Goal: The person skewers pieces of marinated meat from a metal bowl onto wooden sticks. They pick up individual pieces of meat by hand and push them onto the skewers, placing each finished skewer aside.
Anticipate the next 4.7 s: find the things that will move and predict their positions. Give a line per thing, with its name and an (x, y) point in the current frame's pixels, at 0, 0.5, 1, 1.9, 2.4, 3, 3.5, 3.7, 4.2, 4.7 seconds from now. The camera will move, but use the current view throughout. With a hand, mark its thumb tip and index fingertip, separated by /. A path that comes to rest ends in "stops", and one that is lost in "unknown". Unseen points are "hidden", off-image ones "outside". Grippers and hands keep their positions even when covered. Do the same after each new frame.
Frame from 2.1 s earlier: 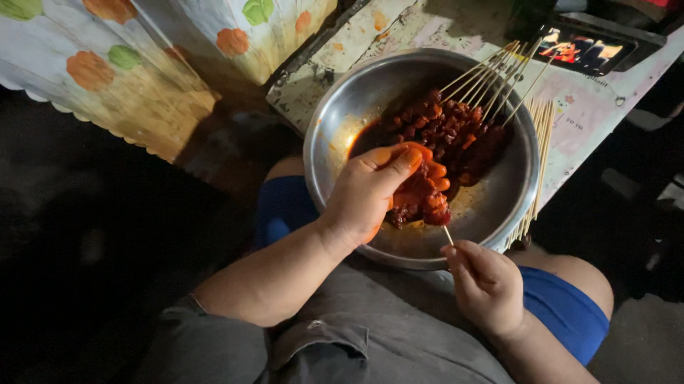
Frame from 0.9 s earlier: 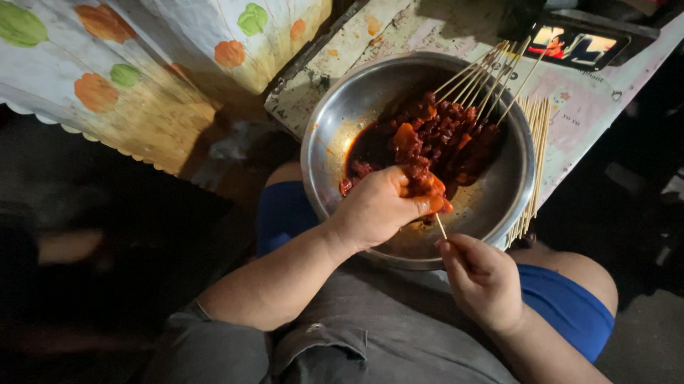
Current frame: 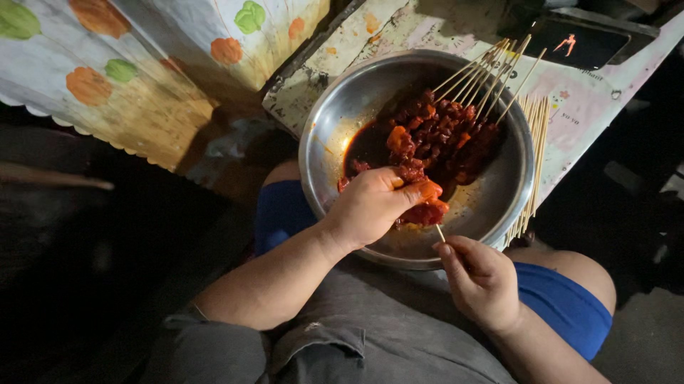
wooden skewer loaded with marinated meat: (419, 181) (422, 185) (424, 189) (498, 166) (501, 134) stops
wooden skewer: hidden hidden hidden hidden hidden hidden hidden hidden (556, 155) (609, 160)
left hand: (426, 186)/(439, 188) (441, 220)/(447, 180) (414, 176)/(426, 150) (376, 211)/(387, 179) (378, 209)/(393, 184) (390, 217)/(389, 194) (382, 218)/(384, 199) (384, 217)/(385, 196) (388, 220)/(388, 193) (385, 213)/(384, 199)
right hand: (444, 250)/(441, 245) (446, 248)/(441, 243) (447, 249)/(442, 246) (580, 165)/(575, 167) (515, 91)/(513, 85) (552, 164)/(562, 169) (540, 157)/(544, 170) (542, 163)/(543, 174) (557, 162)/(555, 163) (617, 156)/(608, 161)

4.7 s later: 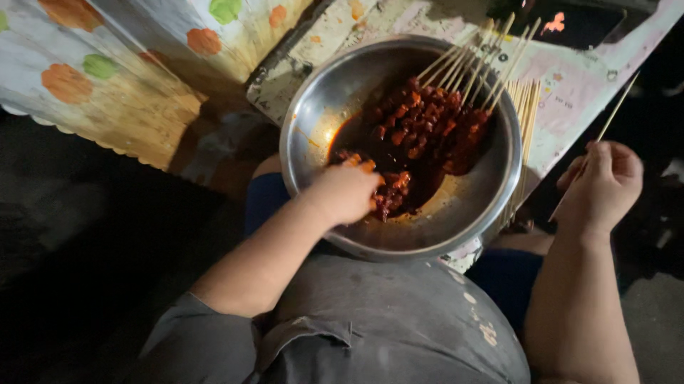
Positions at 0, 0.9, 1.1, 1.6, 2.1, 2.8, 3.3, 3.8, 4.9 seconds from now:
wooden skewer: (595, 145) (439, 208) (439, 202) (429, 208) (440, 201) (439, 199) (437, 200) (421, 204) (411, 207)
piece of red marinated meat: hidden hidden hidden hidden (367, 155) (366, 137) (373, 148) (378, 147) (381, 164)
left hand: (370, 205)/(370, 191) (345, 161)/(346, 161) (332, 165)/(332, 166) (341, 180)/(340, 172) (376, 163)/(380, 154) (371, 155)/(378, 124) (381, 158)/(382, 140) (366, 130)/(385, 130) (371, 143)/(383, 136)
right hand: (603, 141)/(593, 146) (468, 267)/(448, 257) (463, 261)/(449, 252) (456, 267)/(441, 255) (463, 264)/(450, 250) (459, 260)/(446, 249) (458, 258)/(445, 248) (440, 256)/(437, 247) (436, 260)/(433, 250)

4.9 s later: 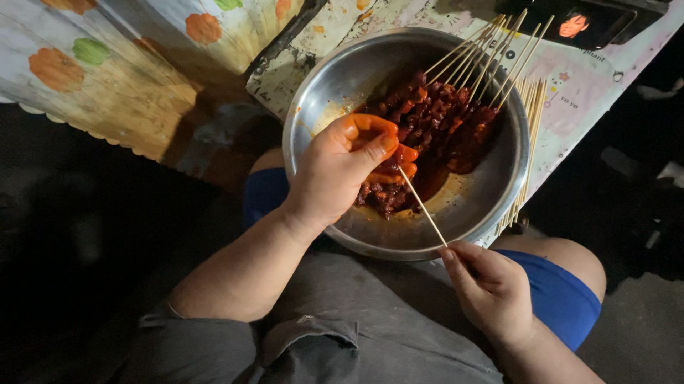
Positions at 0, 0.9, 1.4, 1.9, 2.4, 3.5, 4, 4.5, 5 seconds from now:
piece of red marinated meat: (393, 159) (402, 168) (414, 174) (413, 183) (398, 155) (401, 168) (410, 171) stops
left hand: (384, 138)/(395, 130) (400, 149)/(406, 143) (414, 166)/(421, 163) (426, 180)/(435, 173) (396, 149)/(409, 142) (398, 154)/(420, 145) (400, 159)/(422, 156) (384, 150)/(415, 147) (391, 158)/(420, 153)
right hand: (446, 257)/(443, 247) (445, 257)/(447, 246) (446, 256)/(450, 247) (446, 254)/(446, 246) (445, 270)/(447, 261) (445, 265)/(449, 256) (442, 265)/(444, 258) (446, 257)/(450, 248) (442, 256)/(446, 250)

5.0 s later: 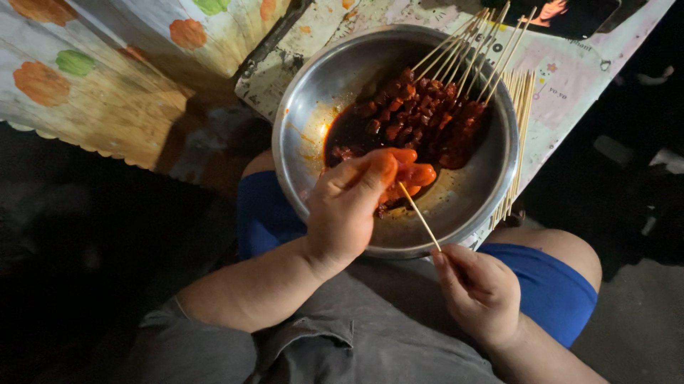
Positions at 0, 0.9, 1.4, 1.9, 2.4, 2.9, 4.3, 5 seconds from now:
wooden skewer: (417, 210) (436, 194) (430, 190) (441, 187) (439, 189) (439, 187) (414, 203) (420, 209)
piece of red marinated meat: (397, 174) (448, 216) (442, 201) (449, 205) (447, 208) (447, 207) (426, 221) (432, 226)
piece of red marinated meat: hidden hidden hidden hidden hidden (375, 163) (387, 161) (416, 201)
left hand: (379, 161)/(409, 155) (442, 221)/(463, 205) (436, 219)/(439, 168) (379, 165)/(379, 145) (361, 190)/(367, 190) (378, 169)/(377, 157) (381, 147)/(395, 142) (423, 206)/(437, 208)
right hand: (435, 256)/(439, 250) (447, 250)/(445, 243) (447, 253)/(445, 243) (457, 252)/(455, 240) (458, 256)/(454, 243) (459, 255)/(454, 243) (439, 265)/(436, 251) (444, 263)/(443, 253)

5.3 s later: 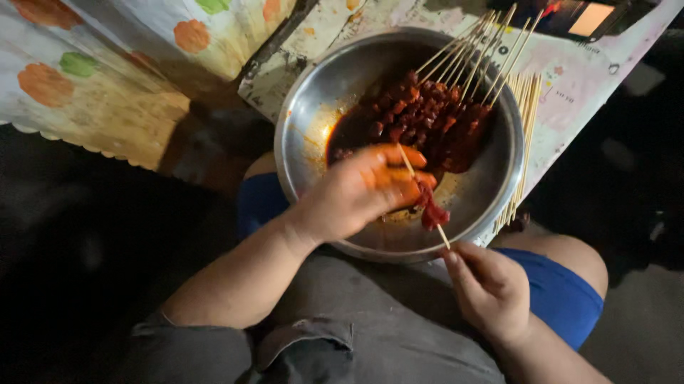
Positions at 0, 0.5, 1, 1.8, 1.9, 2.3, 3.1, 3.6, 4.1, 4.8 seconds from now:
wooden skewer: (424, 199) (435, 192) (432, 195) (437, 192) (437, 191) (423, 196) (410, 203) (417, 199) (416, 204) (416, 207)
piece of red marinated meat: (434, 217) (444, 212) (442, 215) (446, 212) (447, 211) (434, 215) (424, 222) (429, 217) (430, 223) (429, 226)
piece of red marinated meat: (424, 195) (432, 187) (428, 190) (432, 185) (432, 186) (419, 191) (408, 201) (415, 197) (413, 202) (415, 206)
piece of red marinated meat: hidden hidden hidden (375, 164) (374, 154) (380, 148) (373, 154) (390, 154) (395, 169) (407, 190)
left hand: (404, 190)/(421, 164) (369, 168)/(366, 161) (369, 198)/(374, 197) (383, 168)/(395, 159) (381, 156)/(395, 137) (370, 135)/(383, 131) (373, 147)/(386, 137) (373, 142)/(396, 138) (388, 162)/(400, 149) (400, 180)/(416, 172)
right hand: (450, 254)/(446, 245) (457, 260)/(451, 249) (454, 262)/(449, 249) (459, 257)/(454, 245) (459, 258)/(454, 245) (449, 257)/(446, 249) (440, 264)/(438, 251) (444, 256)/(442, 246) (442, 259)/(442, 249) (445, 267)/(443, 256)

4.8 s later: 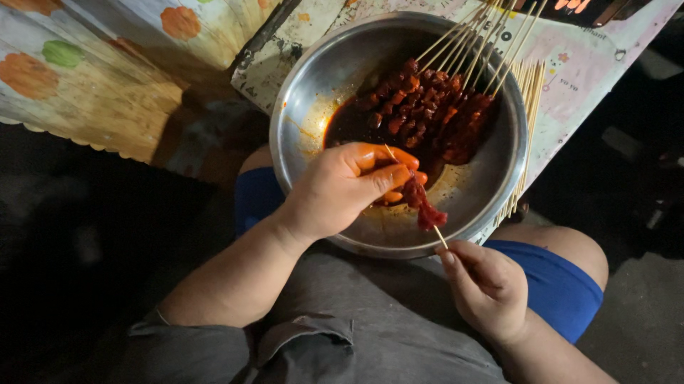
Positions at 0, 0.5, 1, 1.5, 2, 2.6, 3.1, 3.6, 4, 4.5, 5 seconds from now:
wooden skewer: (418, 198) (435, 181) (438, 179) (434, 179) (445, 178) (444, 176) (417, 186) (416, 190) (415, 192) (423, 189) (418, 177)
piece of red marinated meat: (431, 218) (444, 201) (448, 197) (443, 199) (453, 197) (452, 196) (430, 208) (428, 209) (429, 212) (433, 207) (432, 195)
piece of red marinated meat: (417, 197) (433, 177) (435, 174) (430, 175) (441, 171) (441, 171) (415, 185) (414, 187) (413, 192) (418, 185) (416, 171)
piece of red marinated meat: (408, 181) (421, 155) (424, 150) (420, 153) (430, 148) (430, 147) (402, 166) (402, 170) (400, 177) (408, 167) (405, 149)
piece of red marinated meat: hidden hidden hidden hidden hidden (388, 160) (373, 119) (375, 127) (380, 140) (387, 136) (394, 121)
left hand: (402, 171)/(418, 162) (379, 144)/(388, 125) (380, 200)/(379, 195) (387, 197)/(390, 190) (394, 205)/(379, 187) (386, 155)/(398, 149) (370, 116)/(389, 112) (376, 128)/(391, 122) (383, 147)/(395, 136) (388, 152)/(410, 146) (431, 192)/(440, 186)
right hand: (446, 259)/(445, 248) (461, 247)/(454, 238) (461, 245)/(454, 237) (459, 244)/(452, 237) (464, 245)/(459, 236) (465, 242)/(459, 233) (449, 252)/(441, 242) (446, 251)/(442, 240) (443, 252)/(442, 240) (448, 250)/(445, 240) (443, 246)/(443, 239)

